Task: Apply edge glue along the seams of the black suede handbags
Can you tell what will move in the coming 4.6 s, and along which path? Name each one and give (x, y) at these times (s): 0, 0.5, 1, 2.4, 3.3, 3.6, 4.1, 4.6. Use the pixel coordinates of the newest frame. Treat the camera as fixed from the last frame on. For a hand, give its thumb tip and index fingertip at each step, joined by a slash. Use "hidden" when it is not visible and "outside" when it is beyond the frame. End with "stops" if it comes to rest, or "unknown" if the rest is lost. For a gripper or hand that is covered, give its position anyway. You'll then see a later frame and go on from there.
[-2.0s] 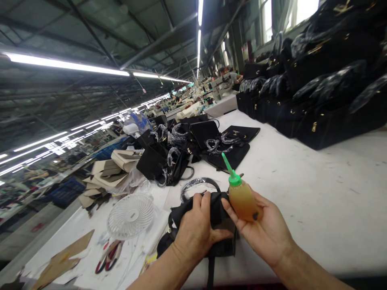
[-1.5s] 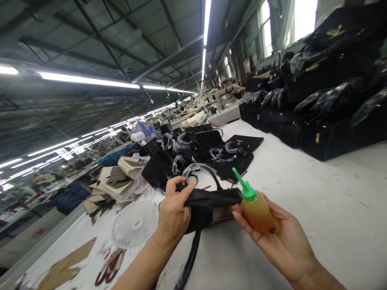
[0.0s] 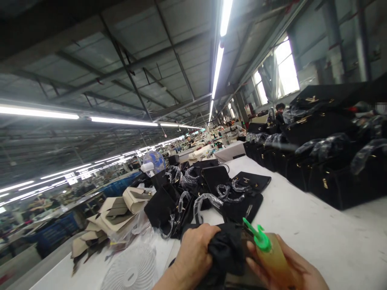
black suede handbag: (221, 258) outside outside outside outside outside outside outside
glue bottle with green nozzle: hidden outside outside (337, 287) (332, 281) outside outside outside
left hand: (211, 244)/(220, 236) (241, 256)/(245, 260) (260, 269)/(259, 269) (256, 270)/(262, 270) stops

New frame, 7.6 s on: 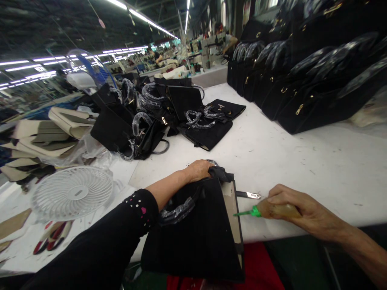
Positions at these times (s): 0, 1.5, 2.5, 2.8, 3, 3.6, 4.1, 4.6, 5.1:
black suede handbag: (195, 226) (195, 224) (196, 193) (199, 188) (199, 189) (200, 191) (198, 193) (196, 197) (194, 200)
glue bottle with green nozzle: (276, 210) (285, 233) (274, 213) (266, 202) (264, 204) (262, 199) (263, 202) (266, 212) (265, 222)
left hand: (210, 178)/(215, 177) (210, 178)/(215, 176) (202, 160)/(202, 162) (201, 159)/(204, 160) (202, 159)/(204, 160) (203, 157)/(204, 160) (203, 157)/(203, 160) (201, 160)/(201, 163) (199, 163)/(199, 165)
right hand: (274, 210)/(267, 206) (287, 244)/(279, 237) (276, 217)/(265, 208) (265, 205)/(258, 197) (262, 205)/(255, 200) (257, 200)/(256, 200) (257, 204)/(259, 202) (260, 213)/(260, 212) (261, 223)/(256, 220)

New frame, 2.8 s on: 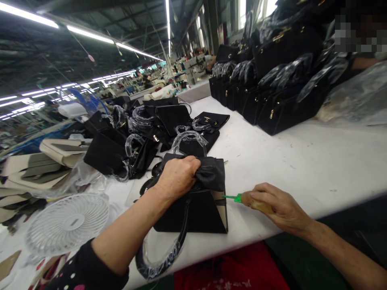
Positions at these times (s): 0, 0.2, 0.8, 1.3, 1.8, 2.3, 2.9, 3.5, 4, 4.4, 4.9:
black suede handbag: (193, 198) (194, 199) (194, 201) (192, 203) (191, 208) (190, 211) (186, 196) (176, 213) (178, 218) (177, 216) (178, 210)
glue bottle with green nozzle: (255, 202) (254, 204) (252, 200) (253, 202) (256, 211) (257, 221) (252, 205) (243, 193) (252, 204) (250, 217) (250, 211)
left hand: (192, 171)/(195, 171) (193, 170)/(195, 171) (193, 169)/(195, 171) (193, 168)/(194, 172) (192, 171)/(193, 174) (190, 175)/(192, 177) (185, 181)/(187, 182) (176, 201)/(184, 194) (169, 201)/(181, 193) (175, 200)/(184, 192) (178, 194)/(187, 189)
right hand: (256, 205)/(247, 198) (253, 205)/(245, 202) (247, 202)/(248, 202) (248, 205)/(251, 204) (250, 213)/(251, 213) (253, 223)/(248, 221) (249, 209)/(241, 204) (241, 196)/(237, 192) (250, 207)/(244, 200) (248, 217)/(241, 215) (247, 216)/(241, 213)

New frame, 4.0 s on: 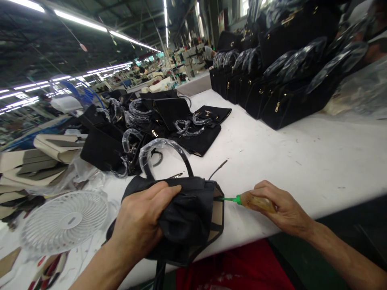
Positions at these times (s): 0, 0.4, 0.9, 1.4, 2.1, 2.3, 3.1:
black suede handbag: (178, 219) (176, 217) (178, 209) (177, 208) (179, 211) (179, 212) (175, 226)
glue bottle with green nozzle: (255, 202) (253, 216) (253, 209) (250, 209) (253, 218) (252, 213) (251, 227)
left hand: (168, 201)/(180, 192) (175, 199)/(185, 191) (178, 193)/(187, 187) (179, 192)/(187, 187) (178, 194)/(186, 188) (178, 195)/(186, 189) (176, 209)/(184, 199)
right hand: (253, 204)/(247, 198) (251, 215)/(244, 213) (250, 214)/(244, 211) (249, 213)/(242, 208) (250, 221)/(244, 221) (250, 218)/(242, 212) (249, 226)/(241, 225)

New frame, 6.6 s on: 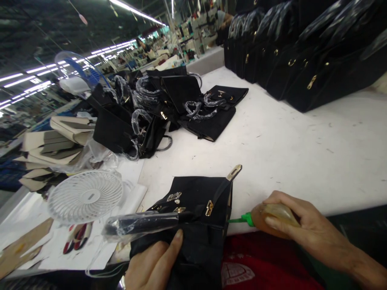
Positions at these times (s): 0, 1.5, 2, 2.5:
glue bottle with green nozzle: (272, 218) (268, 208) (270, 209) (270, 212)
right hand: (264, 214)/(263, 216) (264, 209)/(260, 208) (266, 210)/(261, 205) (267, 213)/(261, 210)

